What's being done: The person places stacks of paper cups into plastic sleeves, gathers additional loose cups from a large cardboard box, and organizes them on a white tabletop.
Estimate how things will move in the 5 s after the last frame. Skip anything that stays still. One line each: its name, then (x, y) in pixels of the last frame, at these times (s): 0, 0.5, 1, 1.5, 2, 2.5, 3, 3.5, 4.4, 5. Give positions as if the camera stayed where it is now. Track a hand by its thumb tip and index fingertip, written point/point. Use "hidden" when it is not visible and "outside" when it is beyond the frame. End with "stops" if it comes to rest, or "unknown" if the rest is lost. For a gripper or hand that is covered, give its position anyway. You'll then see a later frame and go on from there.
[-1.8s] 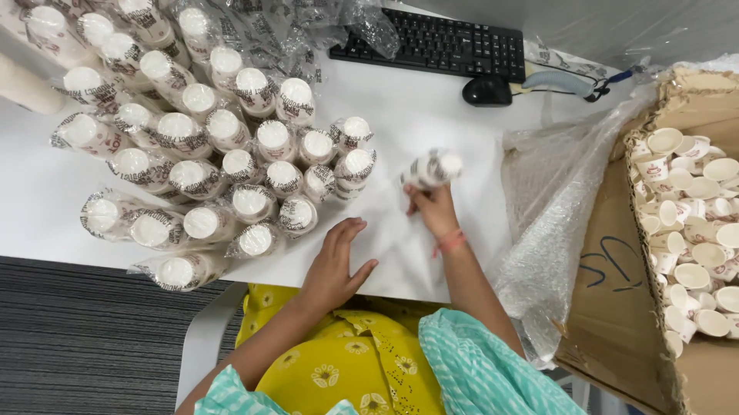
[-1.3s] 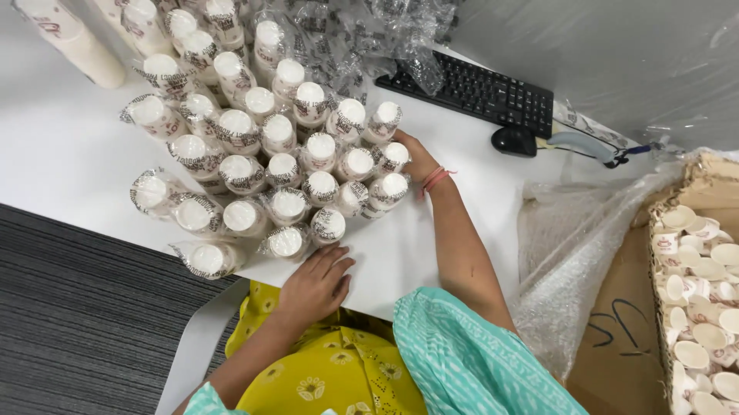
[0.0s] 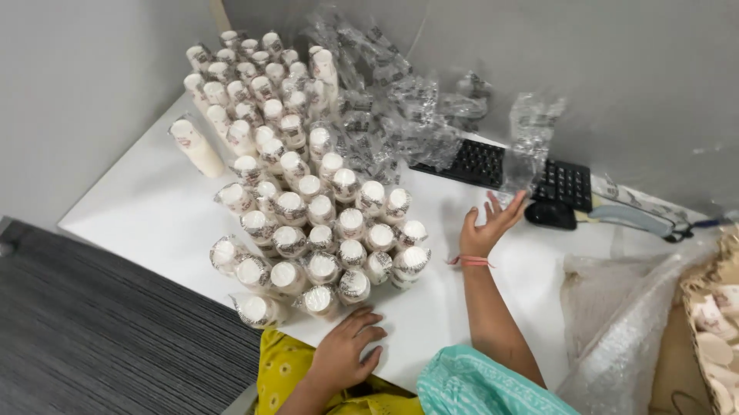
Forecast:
empty clear plastic sleeve: (530, 144) (511, 247) (499, 266) stops
white printed paper cup: hidden hidden hidden hidden hidden hidden hidden (665, 208) (594, 197) (594, 197)
left hand: (380, 350)/(383, 333) (431, 342)/(436, 303) (417, 327)/(428, 297) (413, 329)/(425, 297) (399, 333)/(412, 301) (406, 331)/(420, 302) (417, 332)/(429, 303) (427, 336)/(439, 304) (430, 326)/(439, 291) (426, 326)/(435, 291)
right hand: (478, 211)/(526, 195) (469, 311)/(524, 299) outside outside outside outside/(718, 301) outside (738, 254)/outside (663, 340)/(670, 313) (679, 339)/(693, 299)

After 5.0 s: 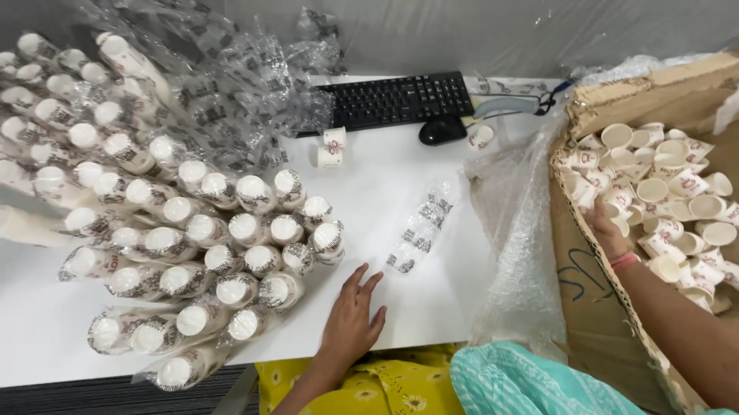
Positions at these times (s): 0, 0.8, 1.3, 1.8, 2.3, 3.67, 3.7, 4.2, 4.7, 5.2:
white printed paper cup: hidden hidden hidden hidden hidden (419, 113) (417, 99) (440, 88) stops
white printed paper cup: hidden hidden hidden hidden hidden (417, 147) (417, 147) (438, 144) stops
left hand: (382, 311)/(375, 276) (377, 308)/(370, 276) (375, 307)/(367, 270) (382, 307)/(374, 270) (399, 302)/(392, 266) (381, 296)/(375, 264) stops
right hand: (577, 215)/(575, 176) (692, 115)/(698, 100) (573, 91)/(574, 82) (554, 196)/(562, 171) (567, 213)/(571, 192) (602, 96)/(616, 89) (617, 95)/(628, 97) (558, 169)/(558, 159) (582, 163)/(594, 149) (509, 104)/(512, 91)

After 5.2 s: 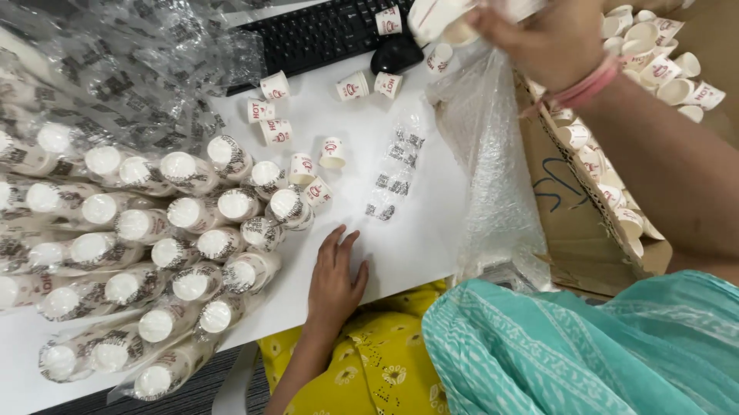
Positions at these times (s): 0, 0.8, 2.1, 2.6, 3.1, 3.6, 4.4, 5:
nested white paper cups: hidden (504, 252) (367, 253) (411, 208) (409, 265) (392, 263) (335, 267) (369, 242)
left hand: (363, 263)/(351, 232) (363, 268)/(356, 239) (367, 273)/(358, 246) (390, 245)/(375, 217) (398, 290)/(375, 261) (380, 296)/(367, 272) (347, 287)/(337, 250) (380, 254)/(363, 227)
right hand: (479, 19)/(482, 1) (482, 249)/(464, 234) (380, 273)/(382, 246) (409, 223)/(415, 191) (403, 284)/(411, 251) (390, 288)/(390, 250) (394, 256)/(394, 227) (374, 258)/(362, 223)

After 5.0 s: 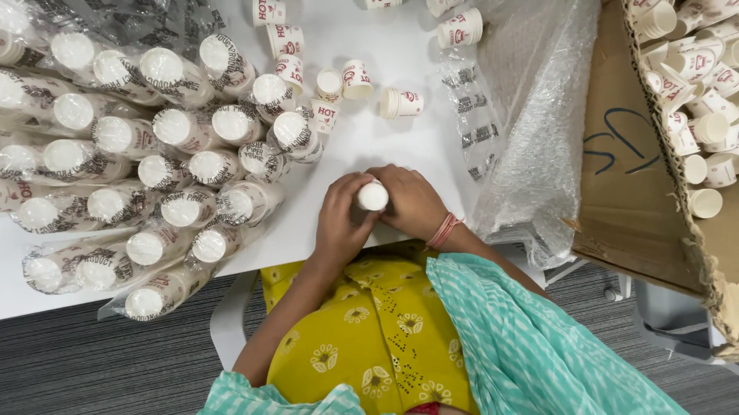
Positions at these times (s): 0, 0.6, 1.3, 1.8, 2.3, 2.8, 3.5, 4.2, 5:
nested white paper cups: (402, 103) (394, 116) (351, 204) (344, 209) (363, 221) (346, 218) (372, 232) (363, 230) (345, 213)
left hand: (383, 211)/(366, 180) (381, 206)/(347, 165) (357, 227)/(341, 192) (346, 231)/(326, 198) (367, 244)/(352, 210) (348, 238)/(327, 205) (367, 247)/(364, 213) (357, 247)/(356, 215) (335, 226)/(339, 224)
right hand: (375, 214)/(367, 174) (390, 140)/(392, 97) (425, 203)/(436, 162) (371, 200)/(377, 159) (389, 231)/(391, 203) (383, 212)/(377, 178) (379, 256)/(386, 228) (370, 253)/(376, 233) (389, 210)/(401, 185)

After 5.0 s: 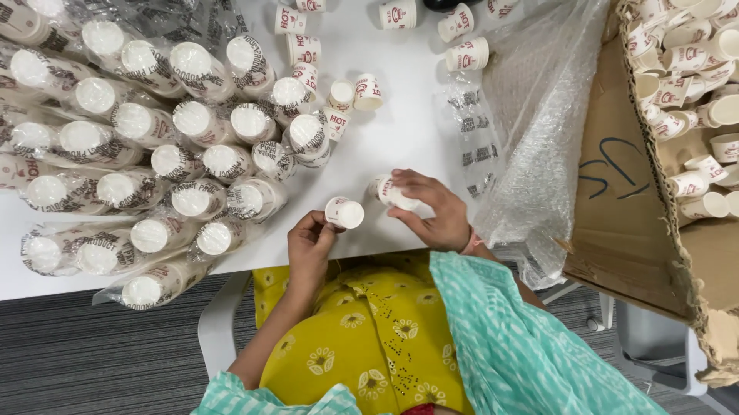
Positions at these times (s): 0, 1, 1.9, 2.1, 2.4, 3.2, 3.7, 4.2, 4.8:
white printed paper cup: (335, 123) (335, 123) (364, 181) (386, 193) (378, 189) (377, 180) hidden hidden hidden
white printed paper cup: (367, 91) (367, 91) (367, 91) (367, 91) (367, 91) (400, 155) (377, 176) (375, 171) hidden
white printed paper cup: (341, 93) (341, 93) (341, 93) (341, 93) (341, 93) (341, 93) (341, 93) (388, 119) (370, 163)
nested white paper cups: (344, 213) (387, 184) (385, 181) hidden hidden hidden hidden hidden hidden
left hand: (333, 225)/(338, 224) (348, 201)/(347, 178) (369, 192)/(355, 153) (395, 203)/(387, 169) (393, 205)/(374, 168) (388, 198)/(371, 164) (394, 211)/(359, 150) (384, 191)/(368, 158) (373, 183)/(358, 146)
right hand: (390, 210)/(404, 186) (382, 201)/(381, 177) (377, 199)/(395, 152) (373, 206)/(390, 151) (385, 205)/(382, 151) (394, 162)/(407, 142) (417, 97)/(416, 92) (396, 129)/(394, 102) (433, 48)/(441, 23)

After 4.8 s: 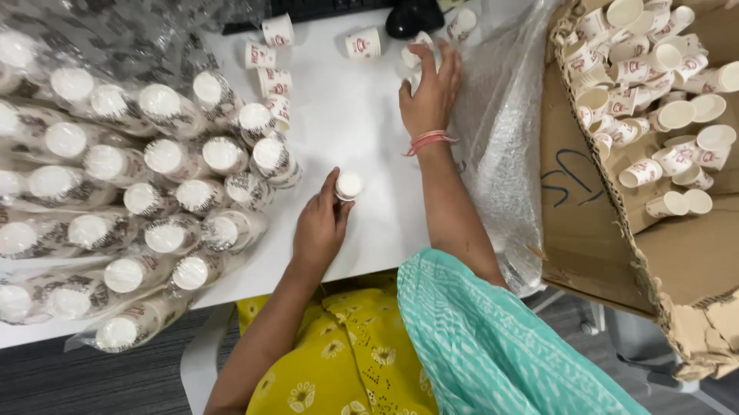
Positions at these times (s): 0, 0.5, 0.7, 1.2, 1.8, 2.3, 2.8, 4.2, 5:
white printed paper cup: (349, 184) (346, 167) (346, 167) (346, 167) (346, 167) (346, 167) (346, 167) (365, 203) hidden
short stack of nested paper cups: (425, 81) (394, 154) (356, 238) (347, 234) (346, 233) (347, 240) (343, 236) (454, 26) (456, 180)
left hand: (354, 202)/(338, 167) (335, 206)/(312, 172) (369, 252)/(345, 209) (354, 259)/(335, 220) (348, 254)/(330, 223) (350, 258)/(330, 230) (350, 253)/(331, 218) (376, 220)/(346, 197) (472, 219)/(400, 129)
right hand: (406, 72)/(411, 49) (425, 157)/(414, 147) (386, 224)/(370, 225) (357, 245)/(349, 215) (357, 242)/(348, 211) (357, 250)/(350, 221) (355, 243)/(348, 216) (477, 88)/(448, 13) (452, 201)/(484, 131)

